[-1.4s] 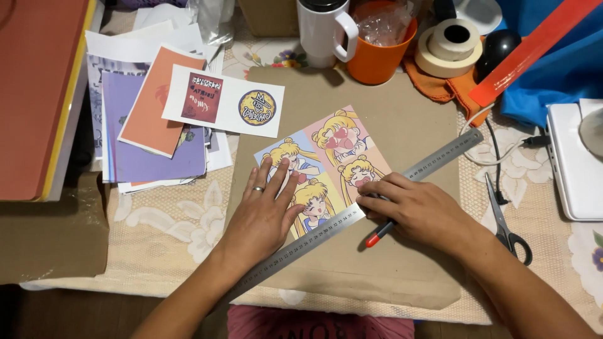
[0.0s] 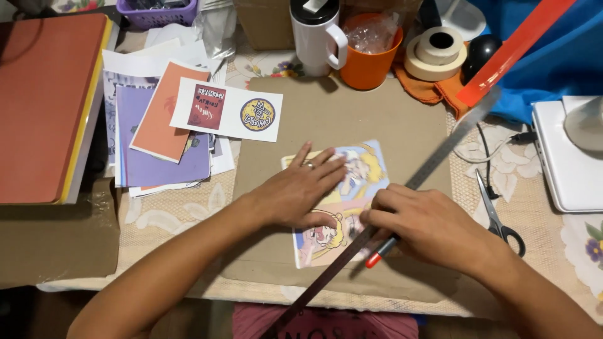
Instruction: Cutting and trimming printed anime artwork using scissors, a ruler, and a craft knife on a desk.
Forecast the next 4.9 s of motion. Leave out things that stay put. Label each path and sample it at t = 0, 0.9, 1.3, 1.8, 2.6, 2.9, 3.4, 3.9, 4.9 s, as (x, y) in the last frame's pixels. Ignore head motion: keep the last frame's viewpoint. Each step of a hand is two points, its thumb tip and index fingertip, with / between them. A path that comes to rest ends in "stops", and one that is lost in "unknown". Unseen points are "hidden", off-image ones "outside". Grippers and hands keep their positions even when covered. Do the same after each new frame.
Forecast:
Sailor Moon artwork print: (337, 202) (347, 225) (337, 219) stops
long steel ruler: (382, 215) (336, 204) (327, 190) (324, 185) (322, 185) (317, 189) (312, 184) (315, 183) (310, 186)
black and red craft knife: (386, 249) (371, 203) (360, 195) (357, 212) (359, 223) (359, 223) (358, 220) (356, 220) (389, 186)
left hand: (338, 228)/(347, 169) (312, 193)/(353, 172) (296, 222)/(296, 191) (275, 207)/(279, 203) (279, 208)/(272, 201) (270, 214)/(266, 202) (259, 209)/(268, 195) stops
right hand: (387, 228)/(377, 224) (387, 202)/(350, 189) (374, 194)/(339, 175) (367, 193)/(348, 178) (380, 208)/(346, 183) (379, 218)/(356, 183) (367, 206)/(349, 178) (352, 205)/(351, 181) (386, 182)/(384, 156)

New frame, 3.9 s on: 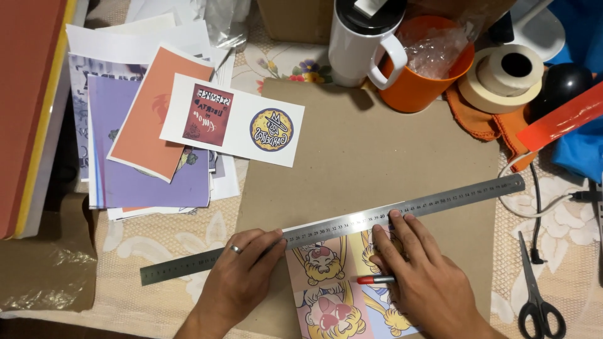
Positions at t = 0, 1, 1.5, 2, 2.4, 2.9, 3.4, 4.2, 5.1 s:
black and red craft knife: (381, 280) (421, 237) (423, 243) (421, 241) (421, 243) (410, 249) stops
right hand: (376, 258)/(378, 228) (417, 230)/(418, 199) (407, 227)/(415, 213) (408, 225)/(418, 217) (408, 224)/(417, 217) (424, 228)/(410, 215) (423, 227)/(408, 213) (415, 223)/(408, 213) (415, 225)/(408, 213)

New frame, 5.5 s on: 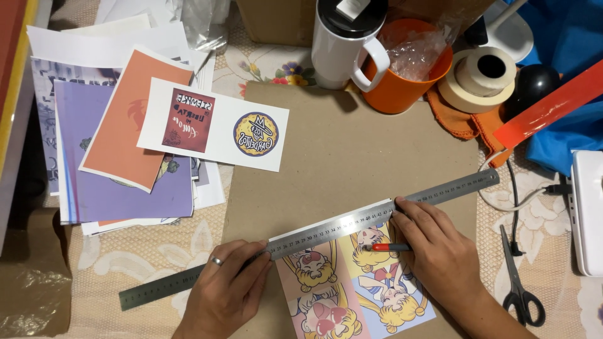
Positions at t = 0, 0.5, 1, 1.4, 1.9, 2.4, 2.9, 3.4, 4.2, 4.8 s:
black and red craft knife: (395, 247) (362, 308) (318, 284) (298, 270) (275, 250) (270, 276) (269, 280) (271, 281) (279, 292) (279, 292)
left hand: (265, 263)/(267, 256) outside/(331, 314) (293, 307)/(297, 297) (289, 301)/(300, 271) (276, 261)/(266, 262) (276, 248)/(262, 270) (274, 242)/(258, 272) (273, 245)/(256, 272) (278, 252)/(261, 272) (278, 258)/(269, 261)
right hand: (402, 225)/(395, 213) (372, 282)/(374, 261) (345, 316)/(361, 321) (327, 298)/(332, 250) (333, 288)/(334, 241) (351, 245)/(336, 231) (342, 232)/(334, 226) (340, 233)/(335, 228) (335, 243)/(331, 229) (335, 239)/(333, 230)

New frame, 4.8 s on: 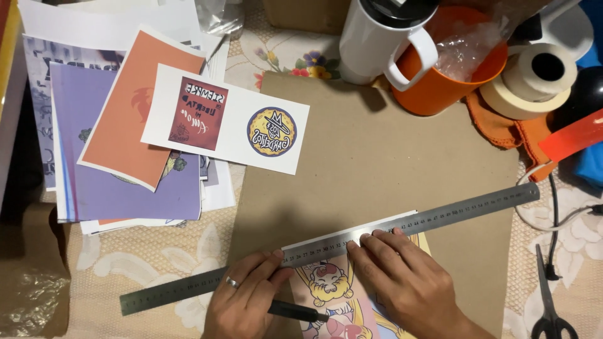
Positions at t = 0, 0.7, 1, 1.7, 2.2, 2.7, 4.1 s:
black and red craft knife: (290, 311) (290, 310) (290, 309) (289, 308) (292, 305) (295, 295) (387, 206)
left hand: (290, 272)/(280, 275) (292, 271)/(276, 283) (292, 272)/(275, 285) (292, 274)/(275, 285) (289, 279)/(284, 276) (291, 281)/(282, 286) (381, 218)/(371, 212)
right hand: (354, 254)/(352, 245) (354, 254)/(353, 246) (353, 258)/(353, 246) (358, 261)/(354, 247) (351, 273)/(340, 251) (357, 276)/(341, 250) (352, 303)/(352, 258)

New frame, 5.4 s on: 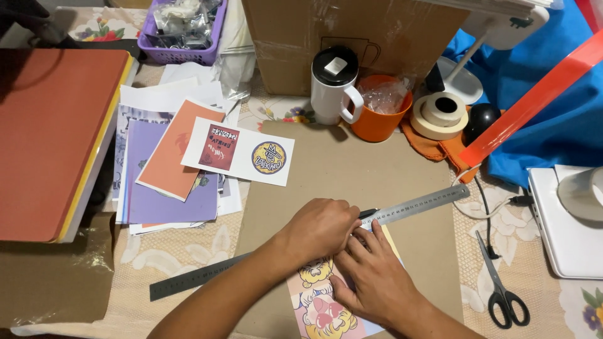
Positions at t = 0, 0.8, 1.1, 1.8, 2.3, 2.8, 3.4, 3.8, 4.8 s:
black and red craft knife: (364, 214) (368, 214) (367, 213) (349, 220) (308, 233) (263, 249) (252, 239) (276, 215) (295, 214)
left hand: (358, 223)/(344, 226) (347, 228)/(347, 232) (345, 228)/(345, 232) (323, 233)/(327, 240) (282, 243)/(286, 249) (236, 262)/(239, 271) (245, 253)/(238, 249) (281, 228)/(266, 228) (274, 234)/(276, 226)
right hand: (331, 278)/(332, 250) (331, 277)/(330, 250) (331, 277)/(331, 250) (330, 276)/(333, 246) (329, 278)/(329, 238) stops

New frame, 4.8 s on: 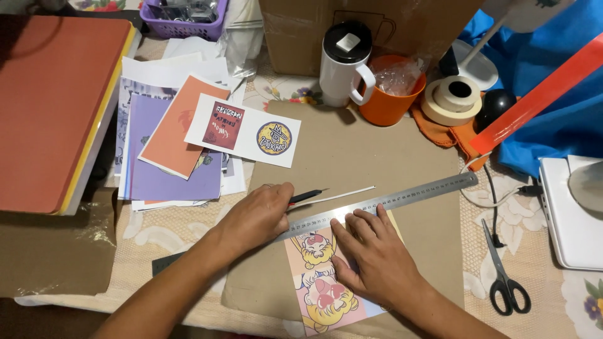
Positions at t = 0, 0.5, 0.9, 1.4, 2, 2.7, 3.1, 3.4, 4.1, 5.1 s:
Sailor Moon artwork print: (349, 266) (349, 266) (349, 266) (349, 266) (349, 266) (344, 269) (348, 280) (360, 282) (371, 285) (368, 189)
long steel ruler: (318, 222) (319, 224) (319, 224) (319, 224) (319, 224) (321, 213) (321, 201) stops
black and red craft knife: (300, 197) (275, 187) (318, 213) (271, 222) (268, 204) (289, 217) (287, 207) (286, 196) (315, 188) (315, 188)
thin white paper strip: (330, 198) (303, 207) (401, 218) (590, 306) outside (597, 307) stops
left hand: (278, 216)/(280, 208) (299, 224)/(277, 210) (336, 257)/(320, 238) (300, 250)/(275, 242) (291, 223)/(269, 225) (282, 227)/(275, 222) (280, 214)/(275, 210) (278, 206)/(270, 207) (310, 217)/(307, 209) (336, 232)/(327, 182)
right hand: (333, 260)/(333, 223) (351, 246)/(357, 216) (366, 235)/(358, 224) (579, 315)/(572, 316) outside outside/(367, 290) outside/(381, 301) outside/(373, 309) outside/(381, 329) (434, 288)/(430, 251)

